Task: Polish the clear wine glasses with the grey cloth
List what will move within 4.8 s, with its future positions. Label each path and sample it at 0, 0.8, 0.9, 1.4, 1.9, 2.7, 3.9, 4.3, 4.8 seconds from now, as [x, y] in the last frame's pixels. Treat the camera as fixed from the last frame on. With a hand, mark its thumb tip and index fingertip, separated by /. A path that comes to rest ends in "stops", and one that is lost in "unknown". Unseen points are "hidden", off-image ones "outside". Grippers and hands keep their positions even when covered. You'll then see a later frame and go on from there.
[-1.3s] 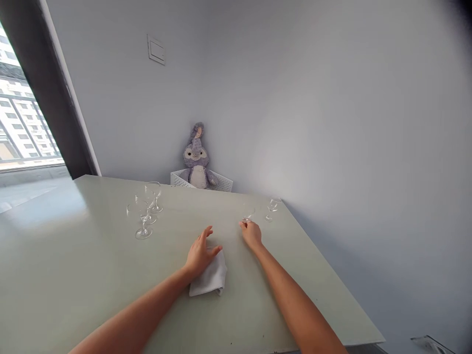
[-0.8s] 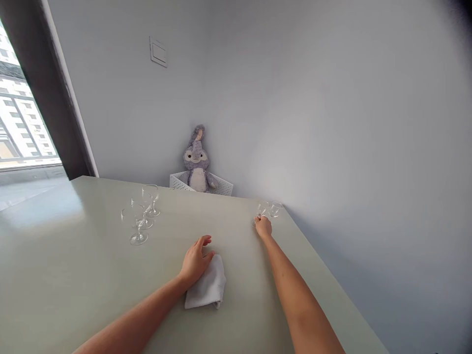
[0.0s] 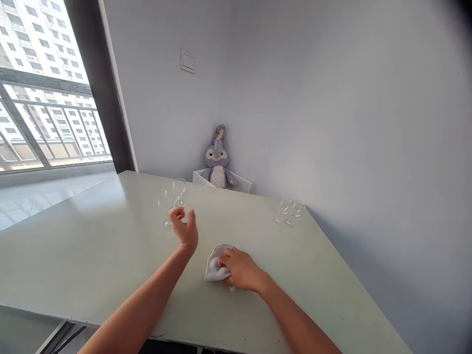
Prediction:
grey cloth: [218, 265] [249, 246] [250, 248] [232, 248] [232, 250] [242, 260] [240, 253] [255, 226] [245, 233]
clear wine glass: [167, 209] [189, 214] [207, 214] [223, 234] [222, 238] [231, 259] [228, 251] [221, 223] [235, 240]
left hand: [190, 212]/[183, 211] [196, 216]/[186, 208] [211, 222]/[202, 208] [228, 240]/[227, 222] [228, 243]/[230, 225] [238, 252]/[234, 255] [229, 250]/[223, 256] [218, 230]/[215, 236] [231, 252]/[231, 254]
right hand: [222, 282]/[222, 272] [266, 229]/[261, 233] [267, 230]/[264, 236] [247, 241]/[237, 239] [236, 249]/[232, 246] [246, 255]/[240, 257] [242, 259]/[239, 258] [259, 235]/[255, 223] [242, 237]/[238, 240]

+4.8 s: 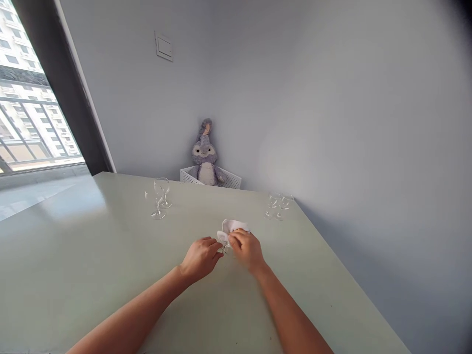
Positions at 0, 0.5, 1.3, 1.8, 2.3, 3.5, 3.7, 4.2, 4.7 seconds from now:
grey cloth: [234, 231] [229, 233] [232, 238] [229, 270] [227, 259] [215, 284] [215, 284] [214, 272] [222, 256]
clear wine glass: [224, 239] [227, 234] [218, 238] [219, 241] [214, 241] [260, 205] stops
clear wine glass: [155, 201] [155, 201] [155, 201] [155, 201] [155, 201] [155, 201] [155, 201] [155, 201] [165, 204]
left hand: [220, 252]/[220, 254] [218, 244]/[221, 224] [221, 237]/[216, 230] [218, 248]/[220, 235] [221, 247]/[213, 227] [221, 250]/[222, 233] [221, 249]/[223, 235] [164, 209]/[149, 210] [175, 207]/[167, 203]
right hand: [231, 236]/[227, 239] [236, 233]/[226, 229] [228, 248]/[228, 251] [229, 258]/[228, 262] [225, 239]/[221, 244] [256, 209]/[256, 209] [257, 208]/[257, 208] [216, 246]/[225, 252] [228, 236]/[228, 237]

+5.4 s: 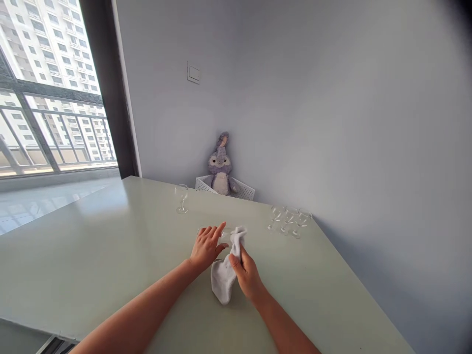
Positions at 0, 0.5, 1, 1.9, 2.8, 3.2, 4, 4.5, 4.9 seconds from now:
grey cloth: [227, 269] [229, 266] [230, 263] [241, 262] [236, 256] [243, 254] [237, 235] [249, 247] [239, 242]
clear wine glass: [225, 238] [227, 248] [223, 248] [229, 258] [231, 246] [231, 253] [231, 248] [243, 251] [238, 239]
left hand: [227, 244]/[225, 224] [230, 252]/[231, 232] [229, 251]/[235, 237] [231, 258]/[226, 267] [235, 252]/[231, 241] [231, 256]/[227, 266] [230, 258]/[228, 264] [236, 259]/[236, 256] [227, 252]/[233, 236]
right hand: [231, 255]/[229, 240] [243, 263]/[232, 251] [234, 251]/[230, 257] [242, 267]/[242, 268] [240, 254]/[237, 254] [242, 264]/[239, 259] [230, 258]/[226, 244] [257, 236]/[252, 240] [241, 247]/[236, 240]

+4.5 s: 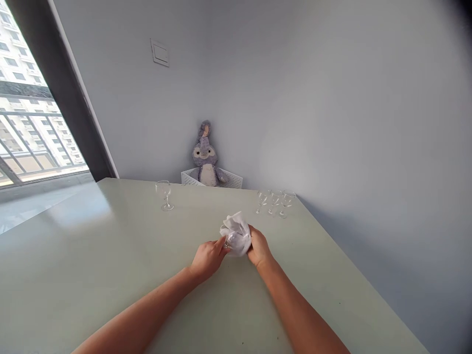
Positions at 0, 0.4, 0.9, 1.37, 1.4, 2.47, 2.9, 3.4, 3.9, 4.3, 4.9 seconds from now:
grey cloth: [237, 234] [226, 231] [229, 239] [216, 254] [216, 253] [231, 228] [225, 233] [224, 236] [223, 237] [247, 222] [235, 229]
clear wine glass: [232, 239] [225, 228] [227, 224] [212, 232] [213, 234] [216, 229] [204, 180] [188, 166] [209, 194] [205, 208] [212, 207]
left hand: [226, 248]/[226, 245] [216, 243]/[221, 226] [223, 238]/[223, 225] [221, 240]/[222, 227] [222, 242]/[223, 227] [219, 225]/[221, 218] [210, 177]/[210, 169] [207, 175]/[205, 165] [209, 189]/[216, 189] [216, 207]/[214, 205] [221, 208]/[220, 206]
right hand: [244, 223]/[240, 227] [228, 236]/[223, 229] [231, 233]/[228, 233] [219, 253]/[216, 247] [219, 253]/[216, 247] [232, 233]/[231, 232] [229, 236]/[227, 234] [227, 239]/[225, 236] [227, 238]/[225, 236] [243, 239]/[243, 227] [231, 245]/[225, 238]

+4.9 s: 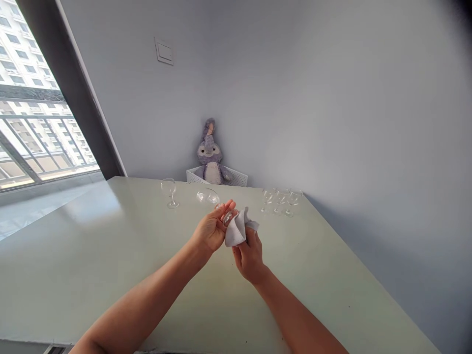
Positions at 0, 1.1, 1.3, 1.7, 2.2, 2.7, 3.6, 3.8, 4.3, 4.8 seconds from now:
grey cloth: [239, 227] [206, 273] [206, 273] [206, 273] [206, 273] [196, 273] [230, 242] [240, 234] [221, 235] [222, 248]
clear wine glass: [215, 205] [252, 219] [264, 215] [271, 209] [270, 208] [265, 209] stops
clear wine glass: [170, 193] [170, 193] [170, 193] [170, 193] [170, 193] [170, 193] [195, 204] [202, 219] [205, 226] [214, 229]
left hand: [224, 206]/[224, 204] [244, 231]/[244, 221] [229, 225]/[230, 217] [181, 217]/[182, 213] [182, 218]/[182, 214] [174, 213]/[166, 210] [202, 208]/[194, 196] [206, 220]/[201, 207] [211, 227]/[209, 212] [216, 232]/[224, 221]
right hand: [235, 243]/[228, 236] [245, 229]/[243, 232] [257, 225]/[255, 228] [268, 217]/[266, 221] [272, 219]/[272, 217] [190, 284]/[199, 276] [236, 229]/[230, 236] [251, 220]/[243, 221] [224, 240]/[221, 224] [231, 228]/[225, 235]

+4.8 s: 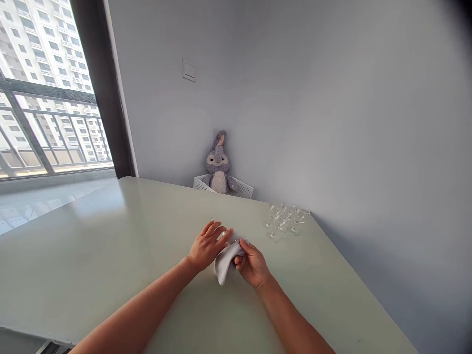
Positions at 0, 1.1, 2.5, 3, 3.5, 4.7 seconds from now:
grey cloth: [226, 260] [232, 267] [236, 250] [244, 235] [235, 231] [235, 247]
clear wine glass: [223, 239] [227, 252] [229, 244] [230, 240] [229, 241] [234, 233]
left hand: [222, 242]/[232, 231] [226, 249]/[227, 256] [225, 243]/[228, 242] [226, 246]/[223, 250] [220, 245]/[219, 251] [232, 252]/[234, 234]
right hand: [239, 240]/[232, 246] [241, 261]/[235, 258] [242, 245]/[237, 249] [253, 244]/[243, 234] [231, 252]/[224, 242] [235, 242]/[230, 239]

